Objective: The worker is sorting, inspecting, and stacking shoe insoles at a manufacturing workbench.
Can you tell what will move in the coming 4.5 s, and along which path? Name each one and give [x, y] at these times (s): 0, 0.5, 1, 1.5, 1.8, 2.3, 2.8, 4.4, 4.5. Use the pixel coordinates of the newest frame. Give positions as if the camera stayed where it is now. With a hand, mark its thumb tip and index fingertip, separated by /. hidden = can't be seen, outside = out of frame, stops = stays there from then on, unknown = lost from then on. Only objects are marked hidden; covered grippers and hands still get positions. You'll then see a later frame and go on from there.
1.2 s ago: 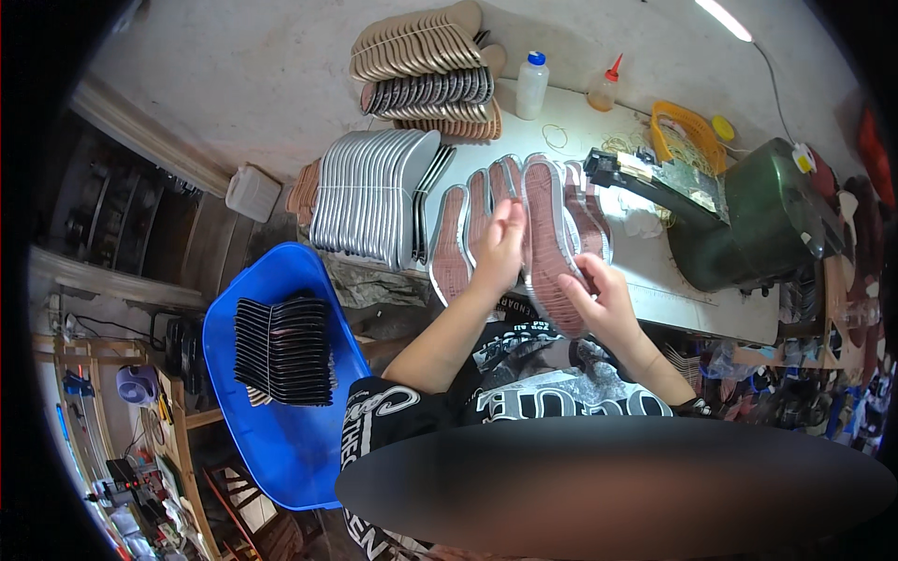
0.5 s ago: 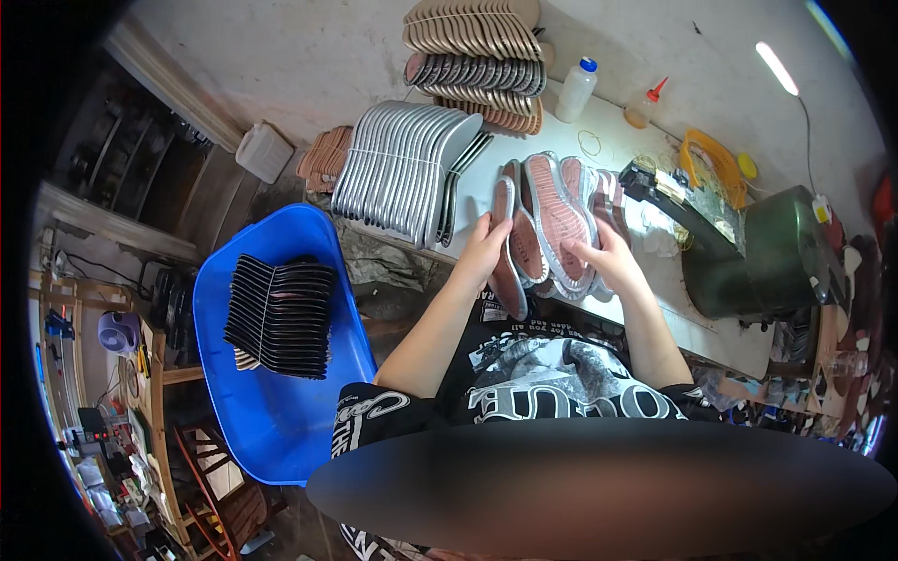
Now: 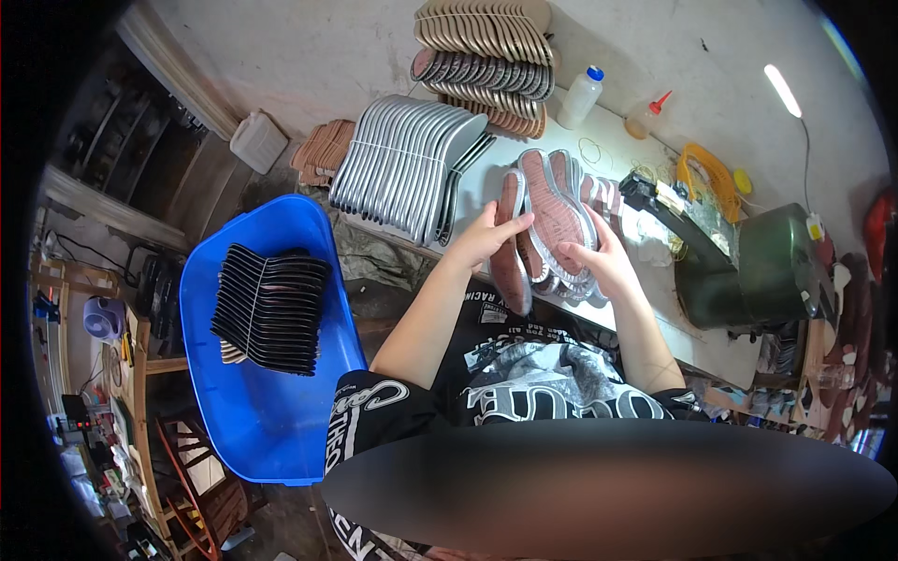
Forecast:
stack of silver-edged insoles: [553, 230] [558, 231] [556, 234] [544, 231] [549, 229] [527, 228] [514, 226] [524, 264] [525, 262]
left hand: [529, 215]/[514, 206] [518, 218]/[522, 223] [518, 198]/[516, 212] [514, 188]/[486, 179] [540, 206]/[495, 156] [525, 203]/[476, 179] [534, 203]/[477, 161] [502, 277]/[467, 226] [504, 277]/[468, 225]
right hand: [563, 250]/[582, 208] [573, 253]/[588, 207] [533, 259]/[554, 224] [507, 274]/[548, 223] [528, 275]/[544, 236] [583, 234]/[565, 247] [562, 216]/[553, 229] [563, 268]/[584, 242] [563, 269]/[585, 241]

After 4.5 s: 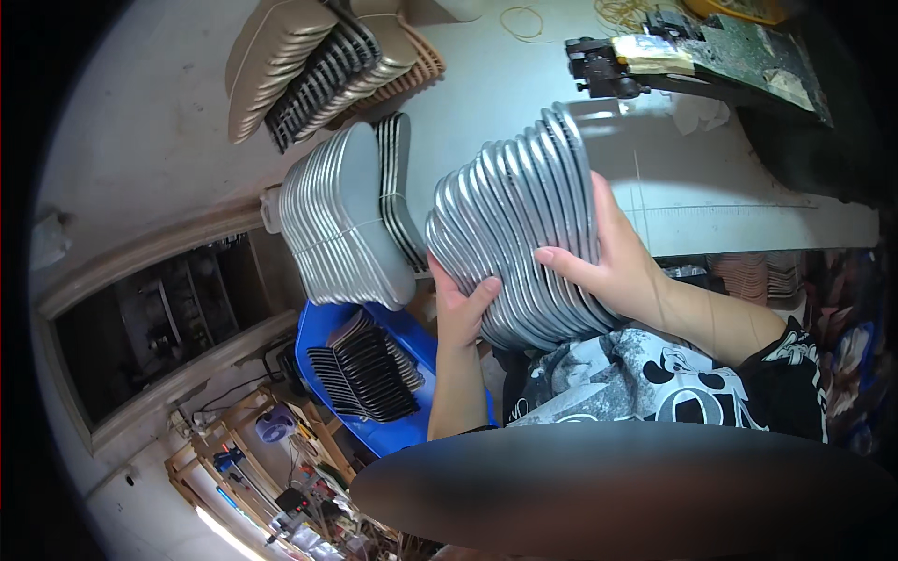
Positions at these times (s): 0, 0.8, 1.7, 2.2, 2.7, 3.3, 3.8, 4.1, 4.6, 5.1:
stack of silver-edged insoles: [519, 238] [577, 201] [513, 235] [575, 268] [573, 268] [578, 258] stops
thin white elastic band: hidden hidden hidden [561, 168] [568, 142] [558, 134] [550, 136] [564, 164] [566, 168] [572, 196]
left hand: [499, 280]/[442, 229] [536, 255]/[444, 151] [501, 223]/[470, 147] [575, 253]/[554, 202] [611, 258]/[567, 212] [578, 154]/[576, 125] [567, 138]/[559, 116] [575, 147]/[580, 157] [554, 140]/[566, 144] [543, 145]/[567, 163]
right hand: [547, 255]/[573, 173] [604, 246]/[633, 175] [543, 313]/[532, 262] [635, 325]/[613, 298] [583, 150]/[579, 130] [574, 130]/[571, 130] [567, 163]/[573, 132] [573, 173]/[577, 150] [552, 171]/[554, 141] [567, 219]/[541, 150]

